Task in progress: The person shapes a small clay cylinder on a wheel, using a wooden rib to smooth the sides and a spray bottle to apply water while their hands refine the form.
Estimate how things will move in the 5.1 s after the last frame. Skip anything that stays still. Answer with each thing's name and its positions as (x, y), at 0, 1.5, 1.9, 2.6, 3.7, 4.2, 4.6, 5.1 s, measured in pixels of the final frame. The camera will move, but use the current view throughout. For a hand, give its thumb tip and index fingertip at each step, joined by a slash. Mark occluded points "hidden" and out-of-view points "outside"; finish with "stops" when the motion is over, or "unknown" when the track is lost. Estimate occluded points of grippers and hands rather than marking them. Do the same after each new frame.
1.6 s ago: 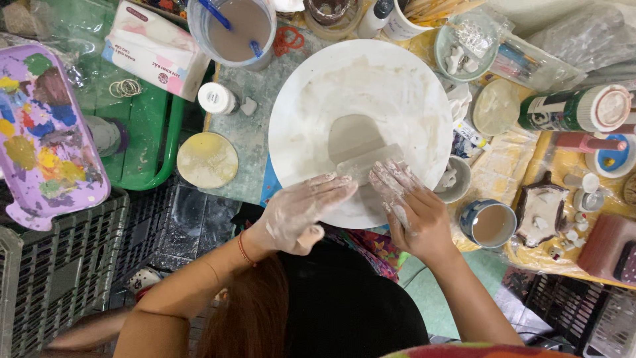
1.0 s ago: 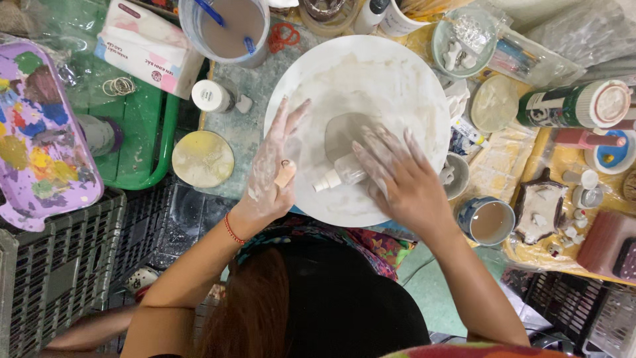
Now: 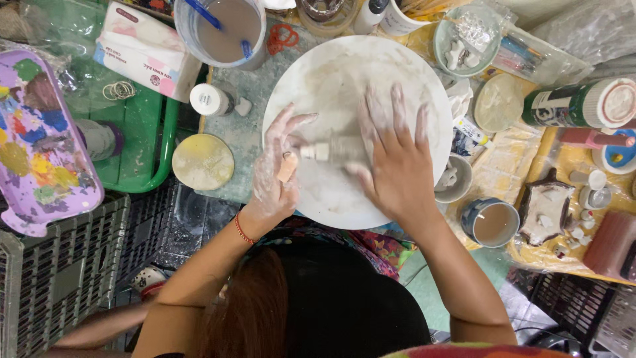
clear spray bottle: (346, 150) (419, 94) (453, 183) (529, 204) (522, 168) stops
wooden modeling tool: hidden hidden hidden (463, 150) (463, 150) (486, 166) (509, 182) (442, 203)
left hand: (294, 149)/(289, 106) (285, 178)/(281, 128) (345, 165)/(350, 119) (361, 185)/(379, 139) (362, 181)/(380, 126) (357, 173)/(370, 119) (357, 165)/(375, 112) (341, 154)/(369, 111)
right hand: (347, 160)/(364, 99) (394, 115)/(420, 70) (442, 198)/(463, 150) (530, 205)/(574, 197) (480, 159)/(483, 161) (457, 163)/(478, 176) (510, 200)/(507, 201) (457, 215)/(465, 212)

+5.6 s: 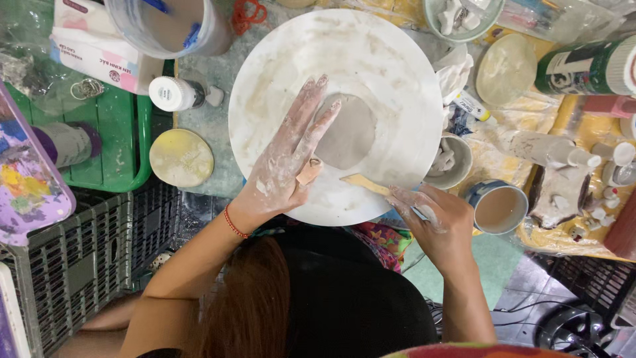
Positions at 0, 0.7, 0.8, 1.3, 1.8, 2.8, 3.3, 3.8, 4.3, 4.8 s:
wooden modeling tool: (380, 189) (377, 181) (379, 178) (390, 167) (397, 163) (401, 152) (407, 146) (408, 141) (411, 143) (408, 149)
left hand: (313, 156)/(338, 104) (326, 161)/(336, 105) (325, 163)/(337, 106) (331, 166)/(337, 105) (331, 167)/(335, 107) (324, 146)/(331, 86) (322, 132)/(335, 81) (324, 104)/(343, 74) (323, 99)/(346, 67) (300, 121)/(295, 56)
right hand: (393, 199)/(397, 189) (391, 193)/(394, 181) (394, 191)/(397, 179) (402, 173)/(409, 162) (412, 171)/(419, 157) (423, 163)/(423, 141) (422, 153)/(429, 137) (424, 148)/(430, 129) (429, 150)/(429, 131) (428, 158)/(429, 140)

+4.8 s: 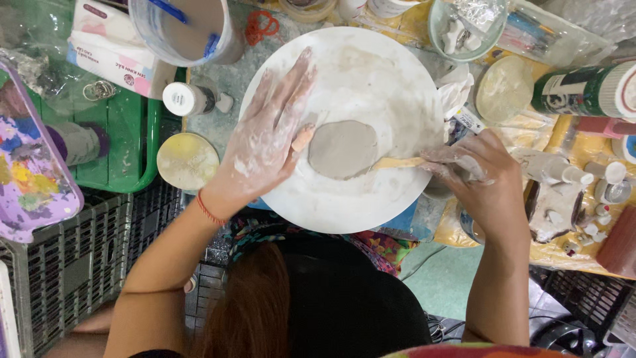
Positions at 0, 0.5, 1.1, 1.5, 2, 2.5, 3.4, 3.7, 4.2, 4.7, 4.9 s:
white pottery turntable: (340, 130) (343, 129) (347, 128) (346, 126) (344, 128) (352, 132) (357, 134) (357, 133) (358, 132) (361, 133) (355, 134)
left hand: (310, 131)/(311, 71) (315, 121)/(324, 67) (327, 115)/(349, 62) (331, 77)/(345, 23) (347, 76)/(360, 27) (333, 93)/(348, 45) (342, 95)/(350, 53) (351, 91)/(362, 53) (357, 82)/(367, 44) (333, 111)/(337, 63) (318, 112)/(329, 62)
right hand: (430, 171)/(431, 153) (416, 171)/(421, 150) (428, 169)/(433, 154) (422, 172)/(425, 151) (410, 164)/(420, 149) (436, 172)/(433, 155) (426, 172)/(425, 156) (427, 163)/(430, 150) (429, 163)/(430, 148) (432, 160)/(435, 145) (439, 160)/(444, 145)

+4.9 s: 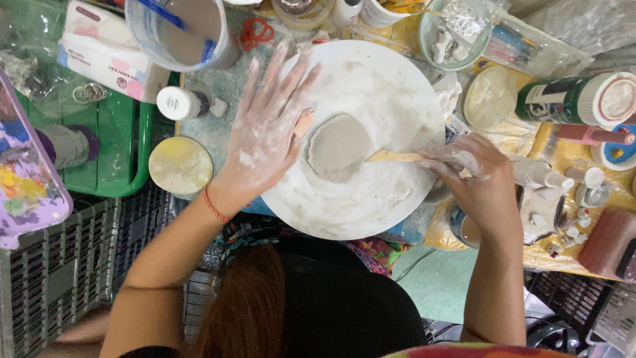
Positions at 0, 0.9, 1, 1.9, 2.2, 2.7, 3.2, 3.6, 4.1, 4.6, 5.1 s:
wooden modeling tool: (404, 157) (403, 159) (402, 160) (411, 164) (409, 163) (413, 165) stops
flat gray clay disc: (339, 147) (342, 147) (343, 145) (350, 141) (350, 142) (350, 140) (355, 142) (356, 141) (353, 144) stops
left hand: (310, 118)/(321, 70) (327, 109)/(340, 70) (327, 105)/(340, 64) (328, 93)/(343, 52) (337, 92)/(354, 54) (344, 78)/(348, 33) (343, 81)/(360, 36) (348, 79)/(379, 56) (308, 132)/(321, 80) (319, 120)/(341, 75) (324, 113)/(356, 73)
right hand: (426, 165)/(431, 150) (418, 167)/(420, 154) (418, 167)/(421, 153) (423, 173)/(429, 160) (422, 171)/(430, 153) (433, 175)/(438, 160) (424, 172)/(432, 157) (424, 173)/(429, 158) (424, 175)/(431, 162) (426, 175)/(432, 165) (430, 173)/(438, 158)

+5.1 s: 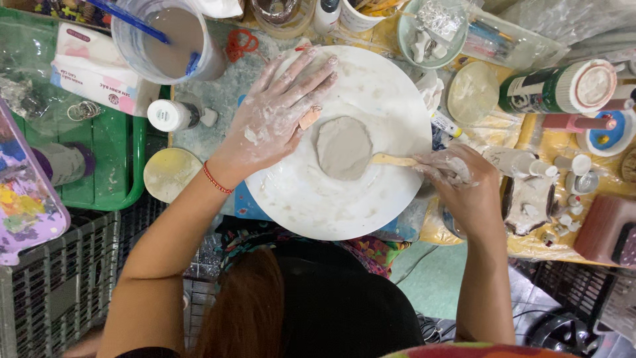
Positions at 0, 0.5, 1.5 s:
left hand: (310, 117)/(336, 76) (323, 109)/(354, 79) (309, 115)/(335, 72)
right hand: (418, 168)/(424, 153) (425, 169)/(428, 154) (415, 176)/(423, 166)

